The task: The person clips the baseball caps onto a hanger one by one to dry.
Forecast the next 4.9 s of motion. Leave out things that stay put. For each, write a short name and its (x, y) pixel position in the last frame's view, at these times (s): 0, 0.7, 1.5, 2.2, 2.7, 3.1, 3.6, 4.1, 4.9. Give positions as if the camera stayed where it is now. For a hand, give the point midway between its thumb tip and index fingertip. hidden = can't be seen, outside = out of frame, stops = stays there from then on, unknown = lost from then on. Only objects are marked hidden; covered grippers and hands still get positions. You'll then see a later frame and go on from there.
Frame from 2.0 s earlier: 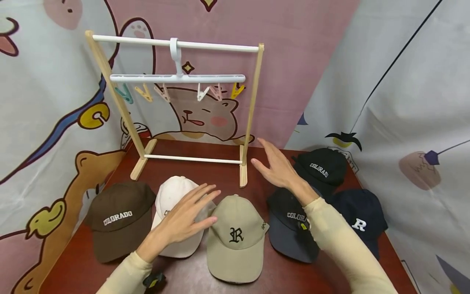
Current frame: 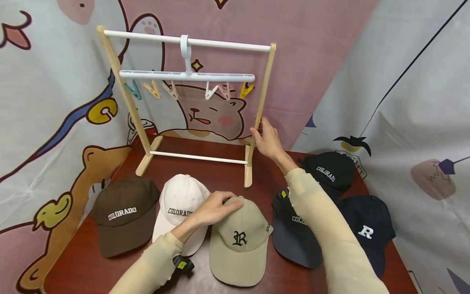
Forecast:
wooden drying rack: (193, 101) (208, 101) (223, 104) (241, 106) (247, 107) stops
white hanger with colored clips: (188, 77) (204, 78) (223, 81) (241, 85) (250, 86) stops
khaki cap with black R: (239, 240) (240, 241) (242, 240) (246, 236) (249, 230) (250, 216) (252, 202) (256, 187) (252, 182)
left hand: (247, 204) (250, 206) (253, 205) (258, 204) (262, 203) (260, 197) (259, 181) (263, 165) (264, 158)
right hand: (258, 122) (270, 125) (287, 129) (302, 131) (309, 133) (311, 132) (322, 132) (313, 121) (311, 94)

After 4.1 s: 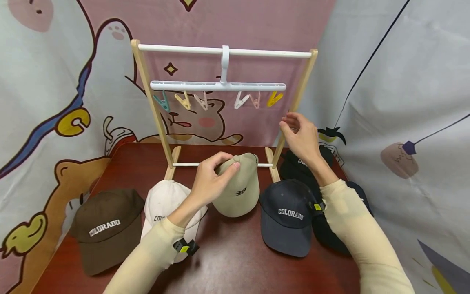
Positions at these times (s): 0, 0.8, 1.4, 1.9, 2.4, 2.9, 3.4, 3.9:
khaki cap with black R: (237, 185) (233, 181) (233, 178) (235, 172) (240, 163) (244, 152) (246, 148) (246, 148)
left hand: (243, 163) (243, 156) (243, 153) (247, 148) (254, 140) (263, 136) (268, 134) (270, 133)
right hand: (288, 117) (285, 91) (278, 95) (277, 104) (279, 109) (281, 114) stops

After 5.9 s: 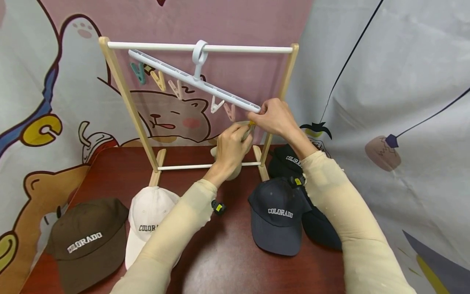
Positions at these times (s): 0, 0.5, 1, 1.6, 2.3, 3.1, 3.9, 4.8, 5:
white hanger with colored clips: (196, 82) (193, 79) (190, 79) stops
black Colorado cap: (285, 163) (285, 163) (285, 163) (285, 163) (285, 163) (285, 163) (285, 163) (285, 163) (300, 156)
left hand: (255, 131) (257, 130) (256, 132) (250, 136) (249, 140) (243, 156) (235, 173) (229, 179) (228, 179)
right hand: (262, 118) (258, 115) (258, 117) (260, 129) (268, 144) (284, 160) (313, 147) (313, 134) (313, 135)

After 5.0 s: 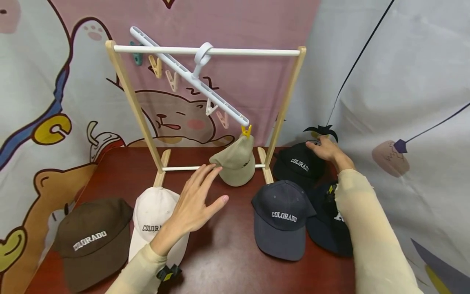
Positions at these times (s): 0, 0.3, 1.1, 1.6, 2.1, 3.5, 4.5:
black Colorado cap: (300, 163) (299, 164) (300, 164) (305, 164) (315, 155) (253, 198) (235, 220)
left hand: (230, 182) (229, 182) (229, 186) (224, 176) (223, 171) (224, 140) (236, 116)
right hand: (319, 138) (317, 142) (319, 142) (318, 144) (323, 138) (271, 177) (250, 202)

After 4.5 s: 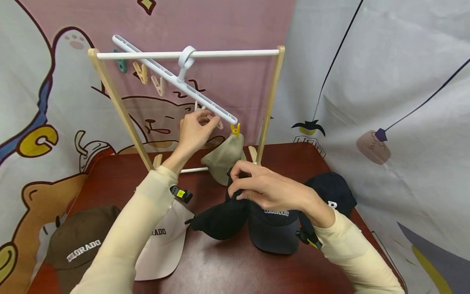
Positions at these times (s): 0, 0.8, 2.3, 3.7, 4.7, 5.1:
white hanger with colored clips: (178, 82) (178, 83) (184, 88) (185, 91) (189, 93) (189, 94)
black Colorado cap: (222, 215) (210, 210) (204, 174) (218, 163) stops
left hand: (222, 116) (226, 118) (226, 119) (229, 117) (235, 122) (236, 121)
right hand: (239, 199) (232, 190) (212, 159) (234, 141) (238, 143) (240, 139)

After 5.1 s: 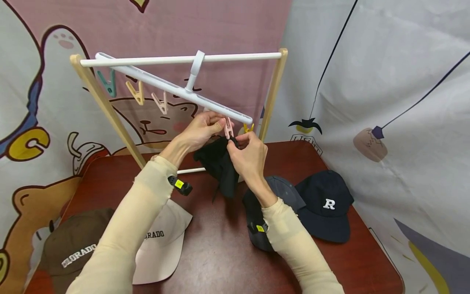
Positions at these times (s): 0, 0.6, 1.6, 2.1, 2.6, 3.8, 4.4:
white hanger with colored clips: (185, 94) (186, 95) (187, 85) (186, 85) (188, 88) (190, 87) (189, 82)
khaki cap with black R: (239, 146) (239, 146) (239, 146) (239, 146) (237, 162) (242, 167) (233, 170)
black Colorado cap: (219, 163) (221, 160) (205, 163) (206, 165) (214, 168) (222, 155) (215, 152)
left hand: (233, 121) (235, 121) (223, 121) (228, 126) (232, 124) (236, 122) (225, 122)
right hand: (238, 139) (239, 134) (223, 154) (229, 150) (242, 157) (254, 153) (277, 166)

